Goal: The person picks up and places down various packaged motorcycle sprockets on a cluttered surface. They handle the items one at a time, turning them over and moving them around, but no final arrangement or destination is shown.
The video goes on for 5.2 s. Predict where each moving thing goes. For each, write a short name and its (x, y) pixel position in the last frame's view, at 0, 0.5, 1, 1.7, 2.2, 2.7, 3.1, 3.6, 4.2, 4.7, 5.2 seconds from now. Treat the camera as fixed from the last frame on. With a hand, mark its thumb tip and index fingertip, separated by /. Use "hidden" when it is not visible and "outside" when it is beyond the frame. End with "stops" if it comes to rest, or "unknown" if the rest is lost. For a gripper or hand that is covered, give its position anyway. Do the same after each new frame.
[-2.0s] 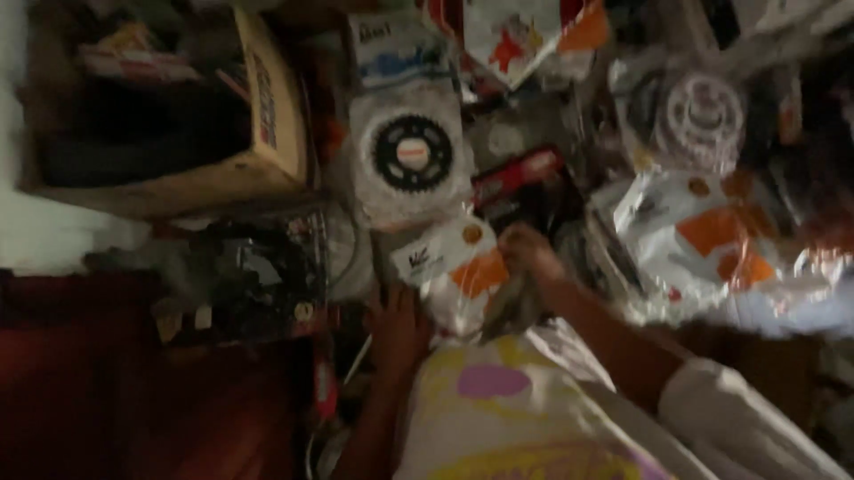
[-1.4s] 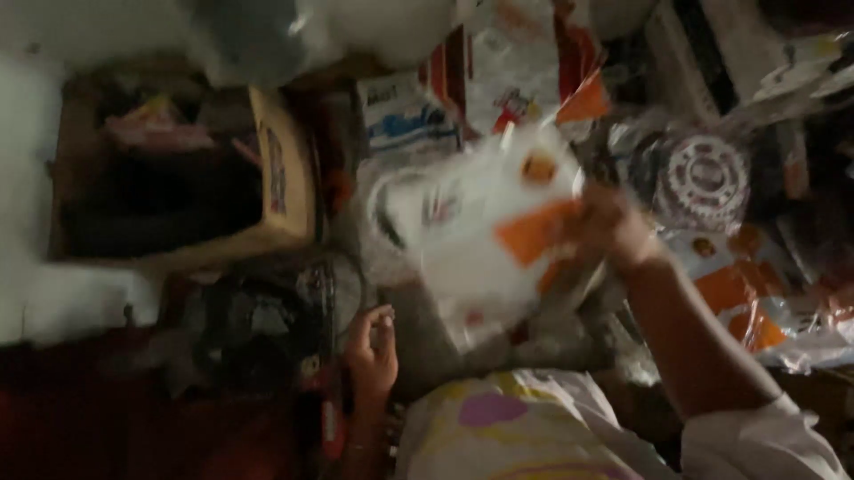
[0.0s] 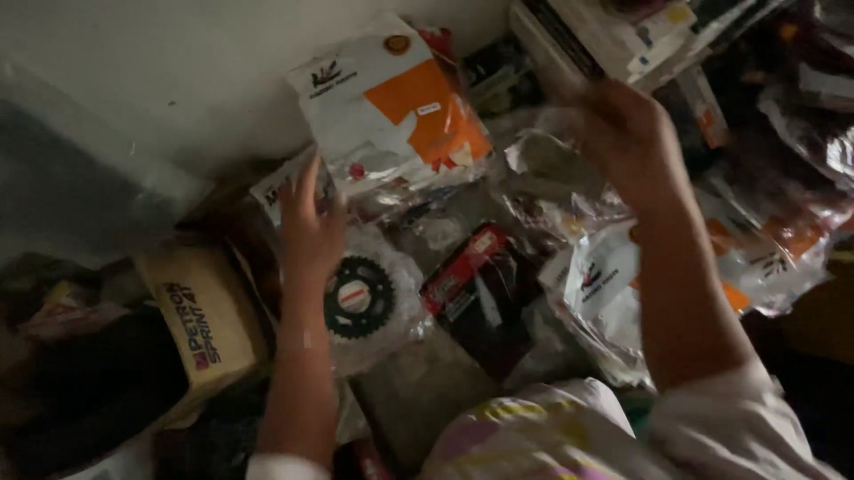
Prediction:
white and orange sprocket packet: (627, 291) (627, 291) (627, 291) (677, 296) (676, 335) (514, 308) (388, 125) (417, 141) stops
white and red GRS packet: hidden hidden hidden hidden hidden (664, 283) (664, 283) (664, 283) (664, 283) (662, 304) (658, 306)
left hand: (343, 202)/(324, 171) (506, 424)/(506, 403) (526, 403)/(527, 386) (642, 340)/(626, 344) (656, 370)/(605, 343) (500, 367)/(466, 329) (366, 174)/(344, 145) (373, 165)/(328, 145) (610, 365)/(611, 314) (608, 357)/(611, 309) (618, 354)/(583, 307)
right hand: (576, 128)/(574, 118) (628, 352)/(610, 308) (828, 274)/(830, 254) (731, 313)/(736, 302) (746, 346)/(741, 342) (593, 342)/(581, 328) (653, 328)/(641, 308) (753, 364)/(754, 337) (648, 349)/(638, 317) (684, 258)/(690, 242) (661, 277)/(677, 242)

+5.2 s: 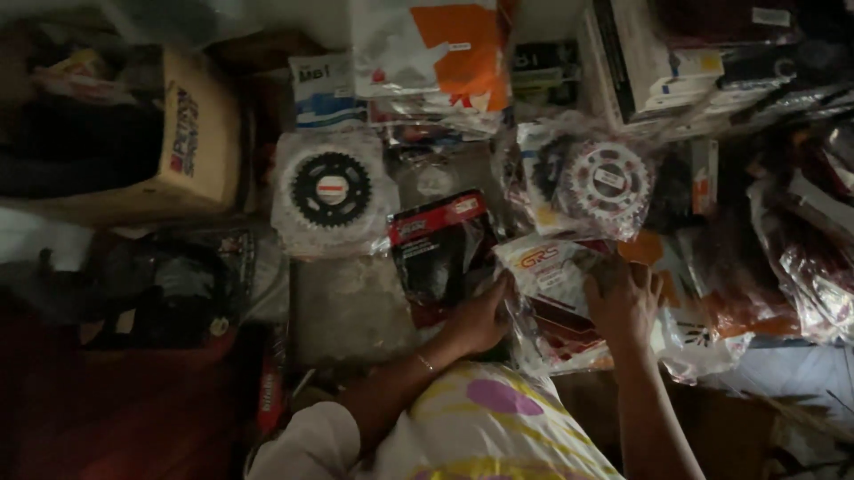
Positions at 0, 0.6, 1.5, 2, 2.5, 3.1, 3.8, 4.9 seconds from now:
white and red GRS packet: (563, 296) (546, 289) (341, 301) (336, 286) (336, 288) (349, 284) (352, 302) (352, 302)
white and red GRS packet: hidden hidden (561, 272) (561, 272) (561, 272) (584, 285) (585, 287) (608, 316)
left hand: (509, 322)/(504, 273) (498, 307)/(502, 287) (318, 317)/(305, 308) (366, 325)/(361, 279) (358, 335)/(372, 291) (406, 317)/(413, 280) (538, 336)/(522, 282) (566, 309)/(559, 311)
right hand: (583, 280)/(614, 256) (559, 315)/(565, 303) (560, 327)/(582, 323) (563, 312)/(580, 306) (553, 312)/(568, 308) (655, 319)/(667, 306) (610, 304)/(607, 279) (629, 333)/(634, 319)

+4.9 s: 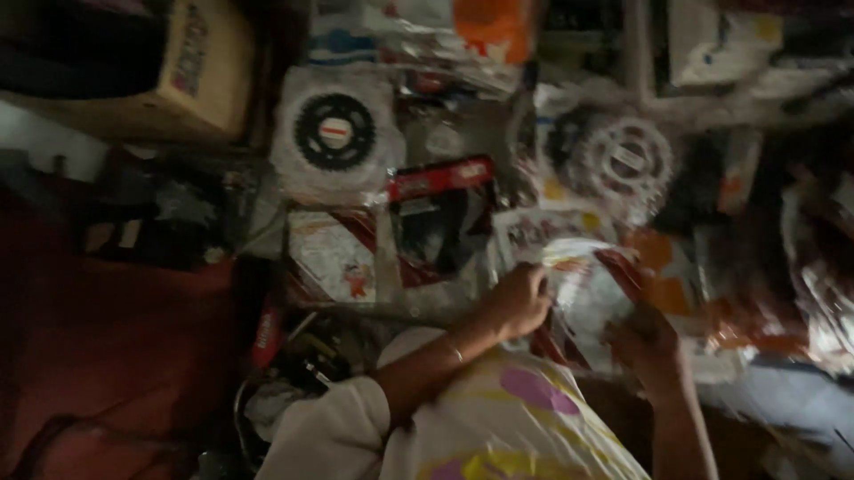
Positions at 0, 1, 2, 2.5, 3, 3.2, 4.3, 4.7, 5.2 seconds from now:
white and red GRS packet: (594, 304) (336, 244) (329, 232) (345, 253) stops
silver sprocket in clear bag: hidden (589, 264) (589, 264) (589, 264) (589, 264) (582, 281) (551, 292) (547, 265) (465, 224)
left hand: (547, 289)/(542, 291) (298, 250)/(297, 232) (347, 262)/(355, 248) (538, 306)/(559, 262) (548, 300)/(563, 265) (557, 298)/(566, 261) (501, 320)/(493, 304) (474, 289)/(471, 293) (429, 268)/(396, 280)
right hand: (615, 326)/(622, 312) (384, 283)/(387, 254) (424, 266)/(434, 232) (560, 301)/(557, 280) (580, 282)/(579, 256) (648, 299)/(647, 266) (634, 342)/(646, 313) (654, 329)/(674, 314) (609, 228)/(612, 212)

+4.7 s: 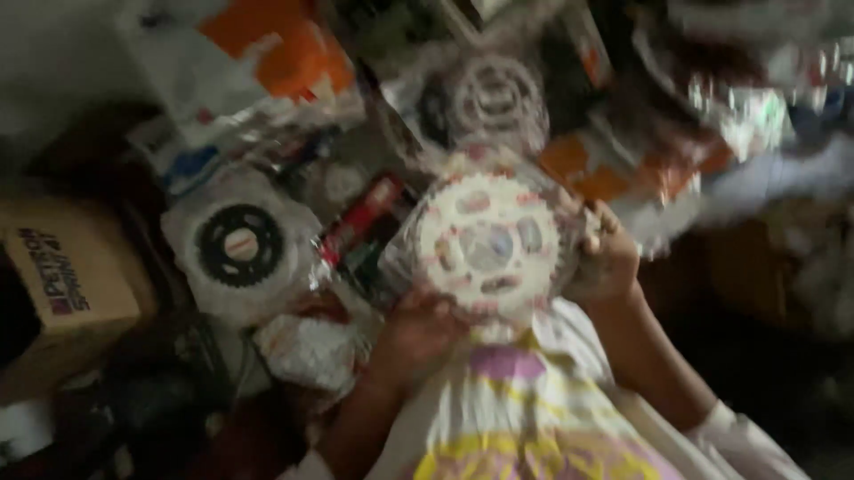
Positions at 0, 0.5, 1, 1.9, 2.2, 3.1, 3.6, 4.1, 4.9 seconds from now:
silver sprocket in clear bag: (486, 245) (397, 257) (292, 333) (320, 343) (324, 343) (323, 332) (324, 344) (271, 335) (327, 348)
left hand: (438, 308)/(437, 314) (384, 321)/(363, 349) (311, 388)/(309, 384) (380, 357)/(351, 336) (369, 355)/(351, 353) (366, 331)/(353, 336) (359, 332)/(323, 322) (271, 367)/(248, 344) (347, 338)/(320, 320)
right hand: (590, 250)/(596, 228) (508, 190)/(502, 175) (514, 216)/(501, 211) (517, 211)/(506, 203) (517, 214)/(507, 208) (522, 212)/(514, 207) (518, 215)/(510, 208) (524, 214)/(513, 208) (501, 264)/(486, 234)

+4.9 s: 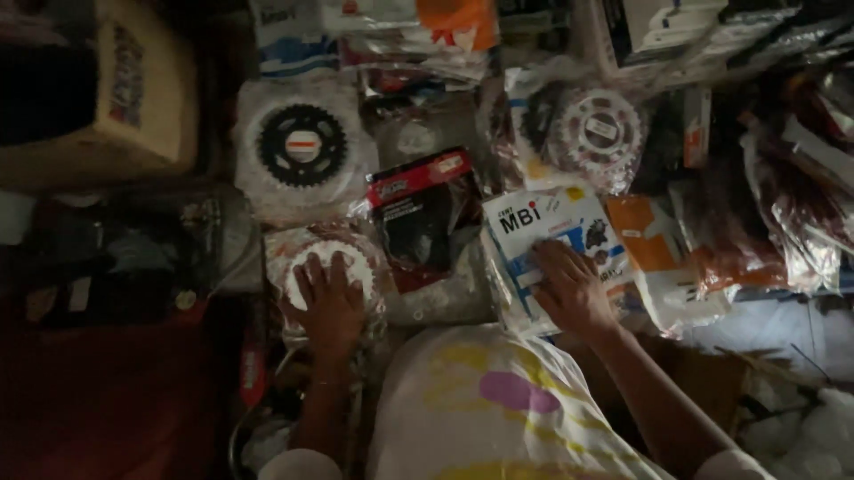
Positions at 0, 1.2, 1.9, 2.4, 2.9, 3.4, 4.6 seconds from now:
white and blue MBI packet: (558, 253) (590, 264) (440, 301) (321, 290) (333, 275) (320, 276) (320, 276)
left hand: (359, 280)/(341, 251) (544, 242)/(537, 251) (421, 303)/(396, 285) (274, 285)/(266, 273) (393, 292)/(384, 264) (422, 273)/(421, 256) (497, 327)/(507, 319)
right hand: (536, 278)/(538, 244) (607, 296)/(620, 267) (494, 313)/(495, 310) (553, 285)/(547, 270) (535, 254)/(542, 227) (552, 252)/(568, 228) (578, 324)/(581, 294)

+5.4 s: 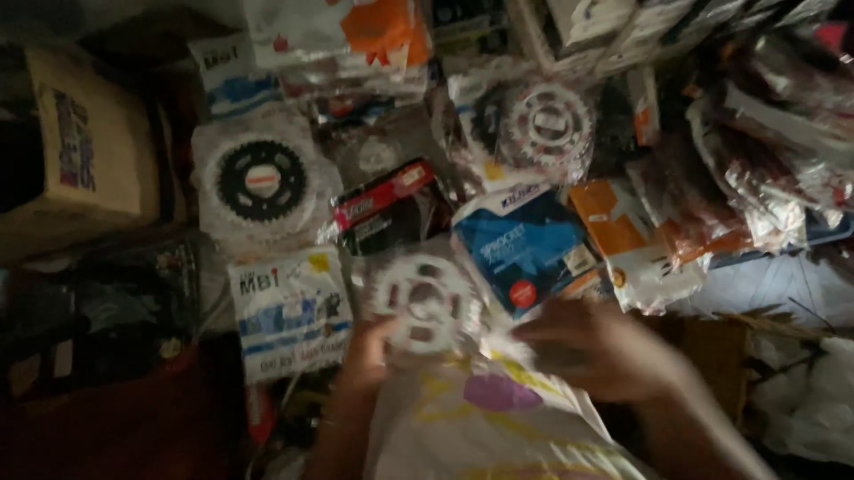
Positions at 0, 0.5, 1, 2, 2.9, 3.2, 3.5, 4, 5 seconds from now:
silver sprocket in clear bag: (426, 301) (263, 273) (284, 279) (290, 293) stops
blue Kujira sprocket packet: (524, 247) (524, 247) (524, 247) (542, 250) (530, 251) (526, 257) (531, 259) (506, 280) (541, 280)
left hand: (410, 354)/(409, 317) (259, 313)/(254, 310) (239, 292)/(225, 288) (474, 284)/(491, 262) (484, 275)/(475, 258) (471, 270)/(468, 260) (475, 285)/(481, 281) (483, 313)/(461, 268) (504, 334)/(519, 319)

